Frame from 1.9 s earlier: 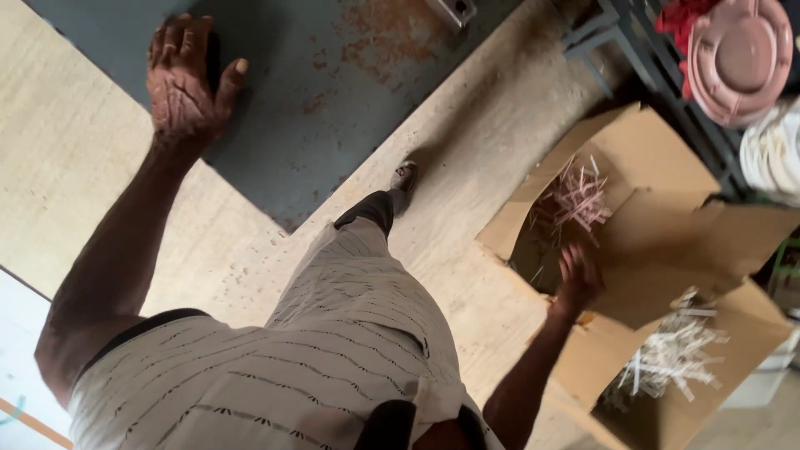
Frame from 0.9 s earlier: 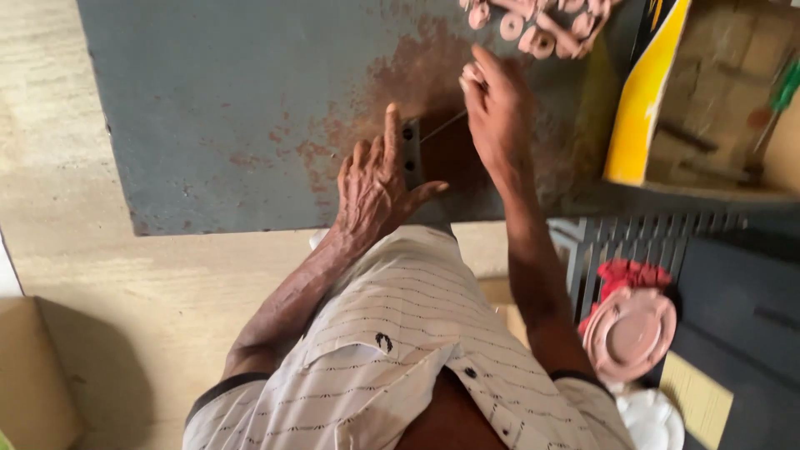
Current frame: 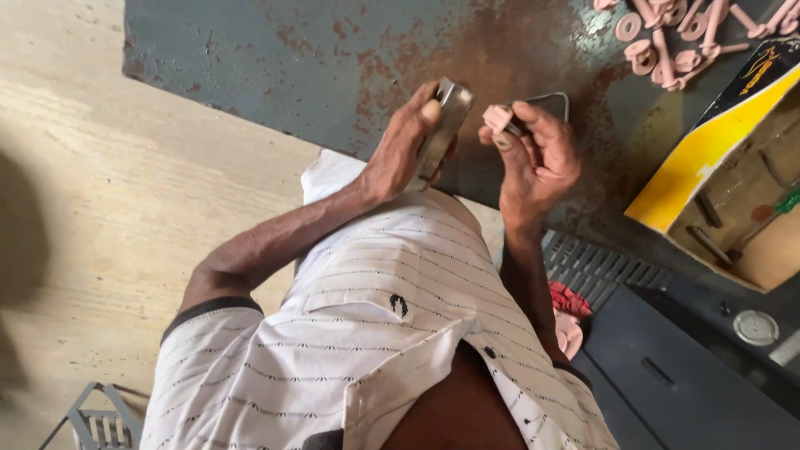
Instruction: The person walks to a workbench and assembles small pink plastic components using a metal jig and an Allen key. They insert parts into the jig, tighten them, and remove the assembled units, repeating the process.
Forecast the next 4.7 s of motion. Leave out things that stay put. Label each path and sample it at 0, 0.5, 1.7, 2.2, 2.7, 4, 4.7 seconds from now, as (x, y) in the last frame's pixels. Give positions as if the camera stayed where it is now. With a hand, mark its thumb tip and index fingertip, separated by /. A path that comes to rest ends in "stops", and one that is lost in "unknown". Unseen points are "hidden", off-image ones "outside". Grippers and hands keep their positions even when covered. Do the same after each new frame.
metal jig block with three holes: (440, 131) (416, 132) (388, 128) (392, 127) (399, 139) (400, 96) (431, 120)
L-shaped Allen key: (550, 98) (550, 98) (550, 98) (550, 98) (520, 106) (418, 118) (489, 108)
small pink plastic nut: (498, 119) (442, 108) (410, 90) (416, 80) (413, 94) hidden hidden
left hand: (438, 105)/(460, 90) (400, 88)/(432, 125) (402, 81)/(415, 90) (393, 66)/(429, 100) (395, 82)/(422, 123) (408, 83)/(388, 48) (445, 153)/(433, 103)
right hand: (499, 131)/(520, 105) (445, 122)/(464, 104) (609, 20)/(625, 12) (557, 110)/(559, 85) (531, 122)/(533, 113) (413, 158)/(419, 134) (510, 87)/(511, 93)

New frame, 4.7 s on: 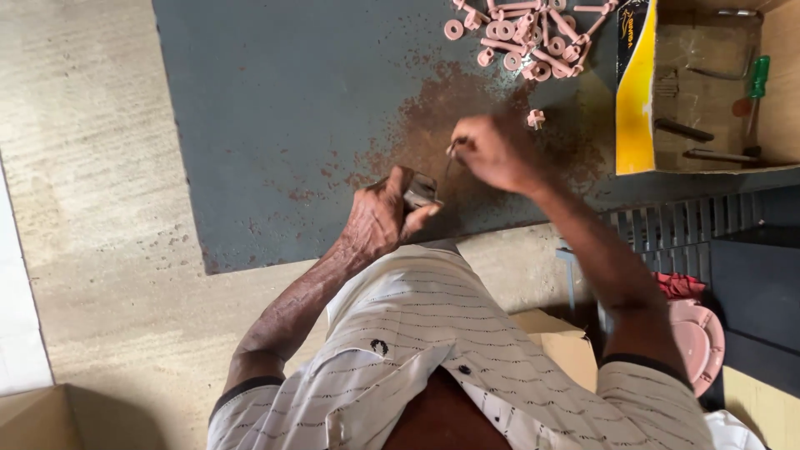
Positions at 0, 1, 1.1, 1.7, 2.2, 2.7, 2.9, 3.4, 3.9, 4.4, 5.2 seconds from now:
metal jig block with three holes: (419, 194) (377, 140) (406, 161) (397, 137) (384, 154) (425, 176) (406, 152) (426, 163) (410, 147) (411, 172) (374, 182)
L-shaped Allen key: (448, 162) (441, 145) (440, 143) (396, 188) (436, 167) (476, 146) (438, 189) (481, 136) (457, 144) (464, 137) (433, 141)
left hand: (437, 208)/(410, 181) (406, 142)/(394, 133) (423, 165)/(408, 152) (422, 143)/(412, 134) (417, 154)/(411, 146) (437, 170)/(425, 153) (425, 158)/(410, 154) (438, 164)/(422, 147) (425, 150)/(413, 143) (422, 171)/(405, 159) (366, 151)/(385, 165)
right hand: (454, 142)/(459, 145) (419, 187)/(416, 185) (447, 133)/(445, 144) (440, 199)/(441, 204) (467, 178)/(468, 181) (475, 170)/(471, 167) (464, 200)/(457, 196) (498, 130)/(490, 139) (467, 164)/(478, 175) (510, 137)/(508, 136) (435, 126)/(424, 106)

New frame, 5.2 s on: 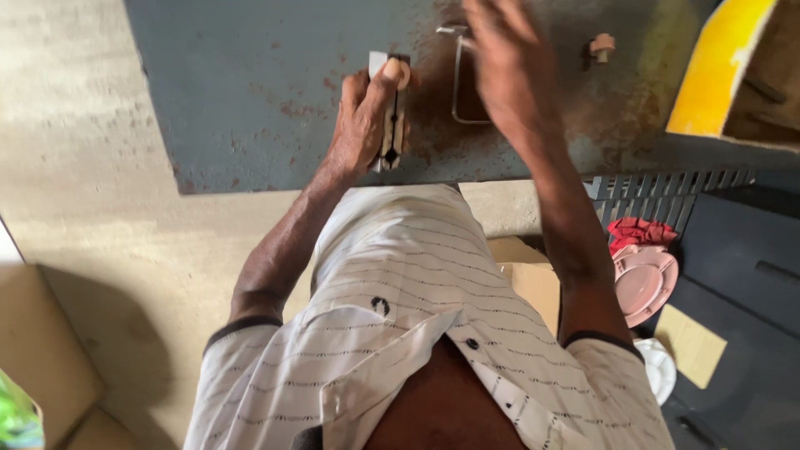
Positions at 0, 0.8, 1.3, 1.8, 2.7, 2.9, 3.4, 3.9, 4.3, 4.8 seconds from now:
metal jig block with three holes: (389, 112) (409, 119) (437, 109) (474, 102) (467, 133) (460, 137) (441, 148) (407, 149) (365, 156) (367, 159)
L-shaped Allen key: (456, 94) (456, 94) (456, 94) (456, 94) (456, 94) (456, 94) (456, 94) (456, 94) (464, 70) (465, 92)
small pink plastic nut: (602, 48) (602, 48) (602, 48) (602, 48) (602, 48) (601, 39) (464, 117) (423, 120) (371, 114) (363, 115)
left hand: (386, 73)/(403, 89) (400, 62)/(420, 92) (431, 73)/(434, 88) (465, 61)/(465, 76) (459, 99)/(460, 107) (450, 100)/(451, 107) (437, 108)/(453, 124) (397, 111)/(415, 123) (350, 99)/(387, 133) (337, 111)/(385, 141)
right hand: (476, 45)/(467, 15) outside/(668, 3) outside outside (614, 38)/(640, 23) (592, 46)/(609, 20) (462, 125)/(482, 98) (417, 123)/(414, 116) (439, 103)/(460, 99) (469, 113)/(470, 105)

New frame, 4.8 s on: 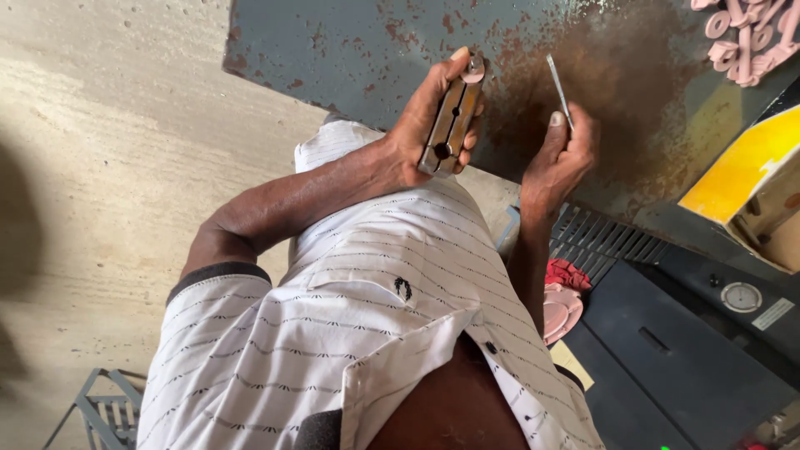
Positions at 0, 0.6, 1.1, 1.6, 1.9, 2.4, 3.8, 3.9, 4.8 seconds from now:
metal jig block with three holes: (452, 119) (461, 125) (462, 124) (465, 110) (472, 102) (539, 147) (579, 102) (577, 130) (604, 110)
L-shaped Allen key: (560, 95) (496, 108) (495, 111) (493, 112) hidden hidden (598, 100) (653, 98) (642, 155)
left hand: (452, 55)/(476, 109) (454, 61)/(482, 87) (463, 61)/(482, 104) (473, 63)/(473, 99) (495, 93)/(466, 61) (546, 185)/(532, 132) (587, 126)/(584, 101) (592, 131)/(586, 118) (620, 123)/(609, 94)
right hand: (562, 118)/(563, 110) (504, 138)/(515, 128) (502, 139)/(515, 129) (489, 162)/(503, 123) (465, 168)/(479, 137) (508, 144)/(509, 140) (607, 120)/(597, 103) (704, 88)/(686, 98) (660, 179)/(657, 170)

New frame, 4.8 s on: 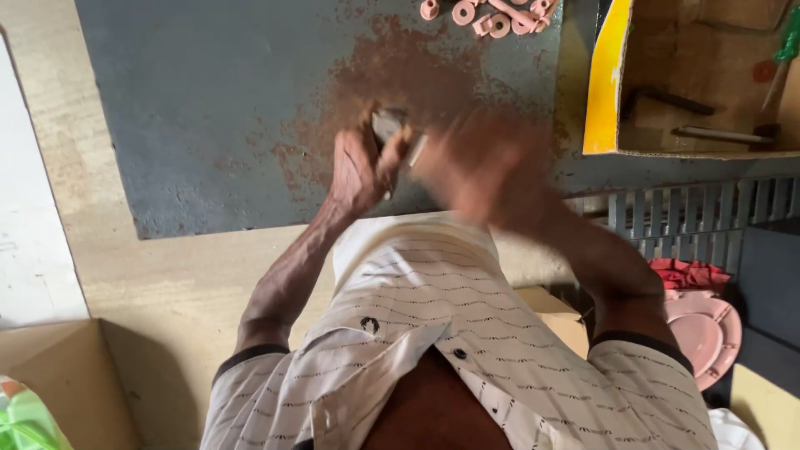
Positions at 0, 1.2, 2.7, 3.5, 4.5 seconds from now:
metal jig block with three holes: (389, 132) (390, 125) (370, 135) (338, 163) (380, 113)
L-shaped Allen key: (418, 150) (425, 144) (401, 151) (380, 146) (380, 146)
left hand: (401, 135)/(392, 118) (404, 124)/(394, 112) (388, 135)/(367, 122) (331, 126)/(341, 131) (365, 75)/(390, 94)
right hand: (434, 161)/(436, 154) (435, 150)/(442, 150) (438, 172)/(430, 163) (379, 85)/(370, 71) unknown

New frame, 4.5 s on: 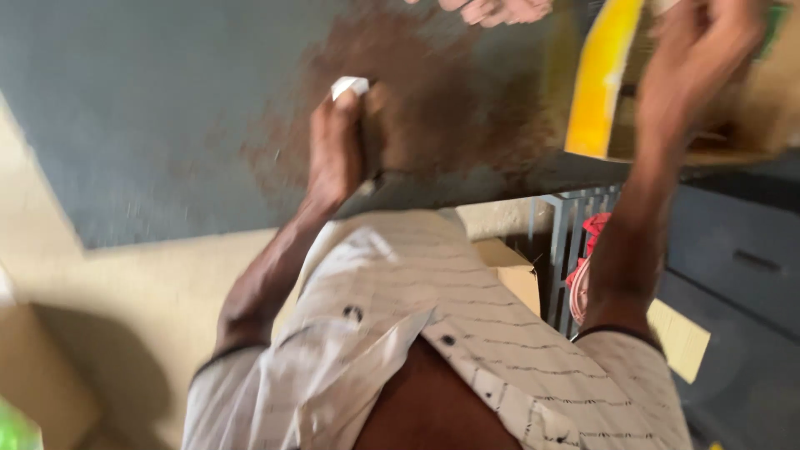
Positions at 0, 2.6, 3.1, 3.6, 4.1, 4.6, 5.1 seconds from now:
metal jig block with three holes: (362, 125) (325, 129) stops
branched pink plastic sprue with parts: hidden hidden hidden (435, 56) (435, 56) (447, 74) (354, 158)
left hand: (350, 91)/(372, 102) outside unknown

